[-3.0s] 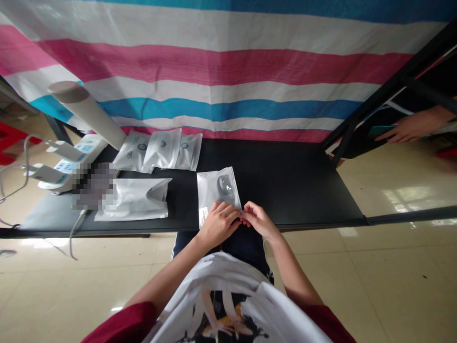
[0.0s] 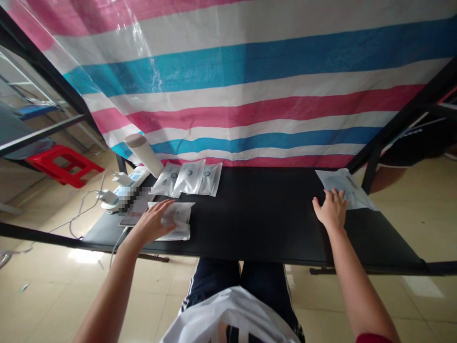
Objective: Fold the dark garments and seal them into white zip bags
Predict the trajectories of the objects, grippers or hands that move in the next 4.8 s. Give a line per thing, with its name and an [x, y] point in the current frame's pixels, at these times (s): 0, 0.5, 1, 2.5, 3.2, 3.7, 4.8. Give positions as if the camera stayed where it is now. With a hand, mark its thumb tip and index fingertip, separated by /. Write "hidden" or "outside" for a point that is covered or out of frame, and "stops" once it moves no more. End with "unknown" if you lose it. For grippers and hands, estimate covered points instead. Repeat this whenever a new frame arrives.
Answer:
white zip bag with logo: [171, 220] [236, 228] [239, 215] [240, 195] [243, 187] [243, 186] [247, 190]
left hand: [175, 223]/[176, 203] [243, 215]/[224, 197] [254, 192]/[252, 194] [250, 186]/[245, 178] [249, 186]/[244, 176] [249, 187]/[245, 174] [255, 202]/[253, 183]
right hand: [316, 198]/[324, 190] [317, 198]/[323, 191] [257, 191]/[258, 198] [255, 189]/[255, 190] [254, 185]/[253, 184] [251, 186]/[252, 188] [283, 171]/[279, 174]

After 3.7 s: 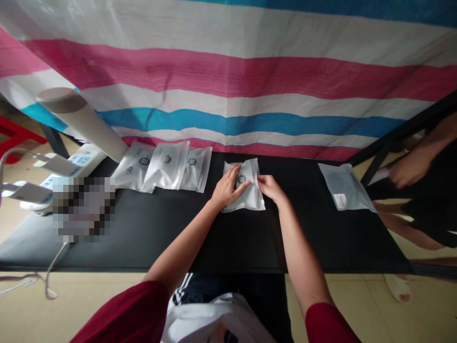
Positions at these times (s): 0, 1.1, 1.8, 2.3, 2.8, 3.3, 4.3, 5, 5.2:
white zip bag with logo: [243, 186] [247, 190] [253, 196] [253, 196] [253, 196] [253, 196] hidden hidden hidden
dark garment: hidden [284, 169] [251, 178] [254, 182] [257, 175] [254, 176] [254, 188] [242, 188] [241, 188]
left hand: [248, 184]/[242, 166] [252, 201]/[250, 177] [239, 180]/[229, 162] [235, 176]/[225, 171] [242, 185]/[238, 171] [230, 179]/[228, 161] [242, 183]/[241, 181] [223, 192]/[226, 185] [240, 204]/[243, 193]
right hand: [249, 182]/[248, 183] [291, 166]/[284, 168] [273, 170]/[274, 173] [283, 172]/[284, 178] [285, 168]/[279, 163] [274, 179]/[275, 172] [270, 173]/[269, 175] stops

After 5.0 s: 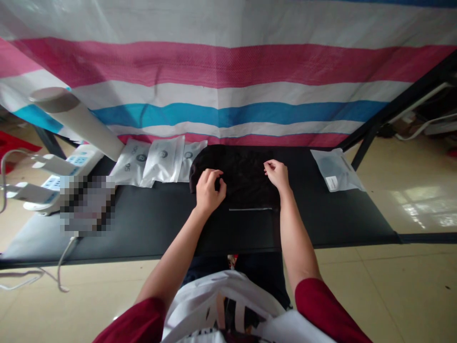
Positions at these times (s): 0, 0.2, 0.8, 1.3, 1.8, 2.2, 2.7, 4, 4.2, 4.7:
dark garment: [238, 176] [237, 177] [236, 176] [236, 178] [235, 181] [236, 185] [245, 188] [242, 189] [241, 202] [239, 219]
left hand: [220, 181]/[222, 174] [237, 191]/[239, 181] [237, 191]/[239, 182] [237, 191]/[239, 184] [196, 180]/[179, 179] [195, 185]/[196, 181] [225, 187]/[225, 188] [221, 215]/[228, 201] [214, 247]/[224, 219] [202, 249]/[215, 237]
right hand: [264, 163]/[263, 166] [266, 160]/[264, 166] [267, 160]/[264, 168] [264, 183]/[263, 180] [266, 187]/[265, 182] [265, 190]/[263, 185] [263, 191]/[261, 187] [269, 206]/[266, 203] [266, 241]/[263, 218] [282, 251]/[264, 242]

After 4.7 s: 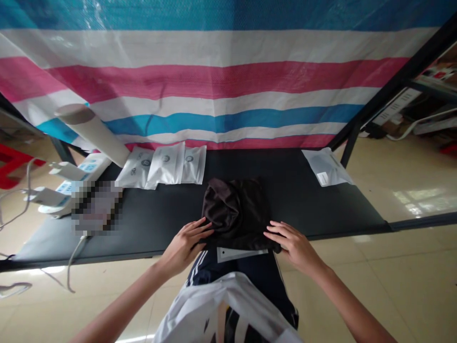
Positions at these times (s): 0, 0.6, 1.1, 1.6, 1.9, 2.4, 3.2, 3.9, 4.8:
white zip bag with logo: [242, 251] [240, 219] stops
dark garment: [238, 214] [235, 194] [237, 196] [242, 199] [240, 199] [240, 199] [241, 200] [240, 206] [243, 195]
left hand: [204, 242]/[216, 231] [212, 198]/[205, 198] [214, 193]/[209, 193] [208, 201]/[213, 204] [215, 199]/[215, 193] [217, 195]/[213, 193] [214, 199]/[211, 204] [207, 206]/[213, 213] [214, 207]/[222, 199]
right hand: [280, 243]/[262, 235] [263, 199]/[268, 203] [259, 193]/[261, 186] [267, 199]/[268, 202] [264, 195]/[264, 188] [259, 188]/[261, 189] [265, 196]/[266, 196] [271, 201]/[266, 207] [266, 194]/[270, 194]

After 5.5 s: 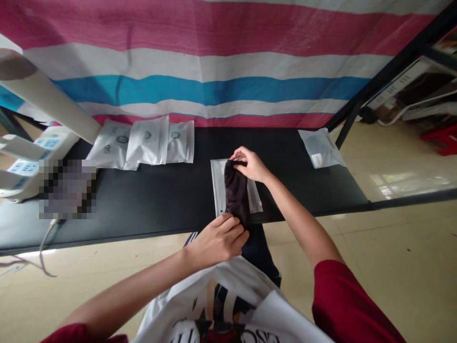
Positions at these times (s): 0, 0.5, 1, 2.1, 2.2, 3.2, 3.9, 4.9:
white zip bag with logo: [235, 188] [235, 188] [235, 188] [228, 183] [227, 183] [216, 173] [213, 177] [218, 180]
dark garment: [236, 193] [230, 192] [232, 181] [228, 174] [227, 175] [250, 183] hidden hidden
left hand: [242, 239]/[246, 231] [227, 222]/[235, 206] unknown
right hand: [235, 165]/[236, 158] [226, 166]/[227, 164] [235, 200]/[231, 191] [228, 169]/[228, 166] [226, 173]/[228, 167] [254, 178]/[243, 177] [233, 167]/[233, 176] [241, 196]/[246, 196]

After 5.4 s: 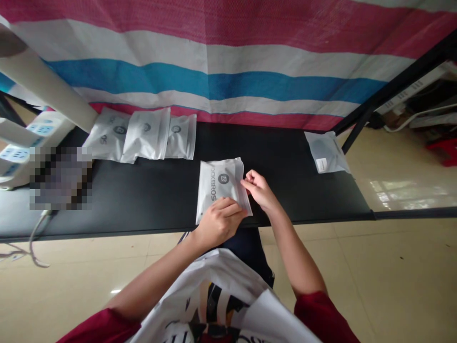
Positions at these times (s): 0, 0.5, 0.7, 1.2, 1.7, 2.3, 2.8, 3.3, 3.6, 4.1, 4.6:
white zip bag with logo: [222, 190] [230, 182] [240, 171] [301, 149] stops
white zip bag with logo: [146, 134] [146, 134] [146, 134] [146, 134] [149, 134] [159, 132] [225, 197] [223, 195] stops
left hand: [243, 216]/[248, 218] [255, 229]/[258, 224] [255, 250]/[257, 250] [178, 174]/[179, 163] [145, 154]/[146, 130] [138, 152]/[147, 139] [229, 227]/[223, 205] [238, 157]/[234, 152] [236, 161]/[233, 164] [235, 165]/[236, 165] [238, 162]/[238, 163]
right hand: [240, 181]/[251, 182] [223, 184]/[230, 169] [235, 181]/[249, 164] [290, 157]/[297, 145] [278, 174]/[281, 163] [278, 174]/[279, 167] [278, 174]/[279, 167] [243, 160]/[240, 164] [237, 160]/[237, 163] [237, 174]/[236, 180] [236, 219]/[236, 225]

